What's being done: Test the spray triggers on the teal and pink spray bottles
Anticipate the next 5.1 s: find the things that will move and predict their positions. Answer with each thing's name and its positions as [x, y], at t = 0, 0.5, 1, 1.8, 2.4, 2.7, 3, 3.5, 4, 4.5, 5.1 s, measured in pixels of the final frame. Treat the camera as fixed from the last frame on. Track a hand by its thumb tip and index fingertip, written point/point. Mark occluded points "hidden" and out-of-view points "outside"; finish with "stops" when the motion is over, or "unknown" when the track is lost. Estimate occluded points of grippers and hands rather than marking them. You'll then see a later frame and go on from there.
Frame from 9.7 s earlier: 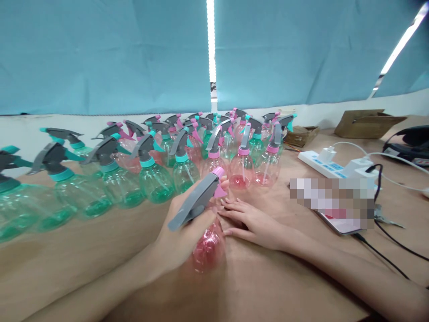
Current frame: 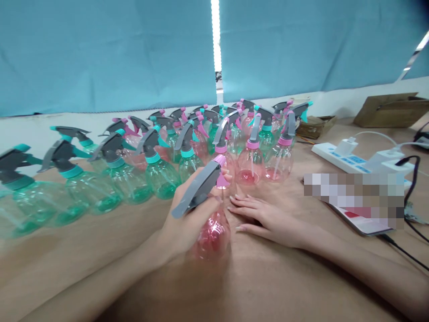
pink spray bottle with grey head: [212, 219] [210, 219] [207, 216] [247, 203] [294, 179] [293, 160] [292, 144] [291, 150] [294, 152] stops
smartphone with lit screen: [349, 206] [349, 206] [349, 206] [349, 206] [349, 206] [349, 206] [349, 206] [349, 206] [349, 206] [351, 198] [358, 197]
left hand: [217, 198]/[215, 196] [215, 194]/[210, 199] [216, 195]/[207, 202] [286, 180]/[287, 180] [320, 204]/[300, 171] [280, 222]/[276, 205] stops

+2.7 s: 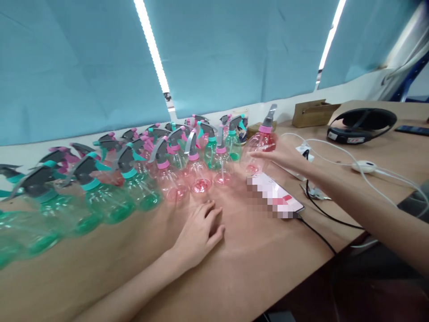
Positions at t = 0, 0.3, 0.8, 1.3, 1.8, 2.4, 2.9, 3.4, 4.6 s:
pink spray bottle with grey head: [248, 165] [247, 151] [247, 155] [249, 158] stops
smartphone with lit screen: [276, 194] [276, 194] [276, 194] [276, 194] [277, 193] [285, 191] [286, 198] stops
left hand: [221, 227]/[221, 212] [222, 228]/[221, 211] [222, 228]/[222, 212] [222, 228]/[222, 212] [222, 226]/[222, 211] [222, 225]/[222, 210] [218, 228]/[220, 214] [105, 292]/[123, 269] outside

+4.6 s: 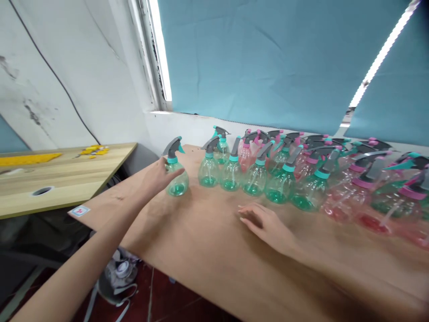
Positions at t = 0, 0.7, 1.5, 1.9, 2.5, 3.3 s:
teal spray bottle with grey head: [176, 174] [363, 241] [408, 232] [398, 233] [421, 231] outside
left hand: [184, 168]/[172, 165] [375, 255]/[335, 221] [402, 207]/[411, 194] [388, 210]/[395, 208] [398, 210]/[402, 208] [400, 210]/[407, 210]
right hand: [246, 219]/[240, 215] [338, 273]/[324, 212] [368, 271]/[349, 203] [373, 278]/[345, 229] [384, 240]/[367, 234] [384, 244]/[362, 228]

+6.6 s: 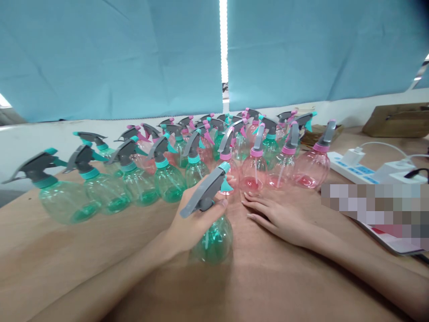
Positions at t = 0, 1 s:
teal spray bottle with grey head: [212, 225] [217, 239]
left hand: [228, 201]/[226, 205] [235, 216]/[241, 199]

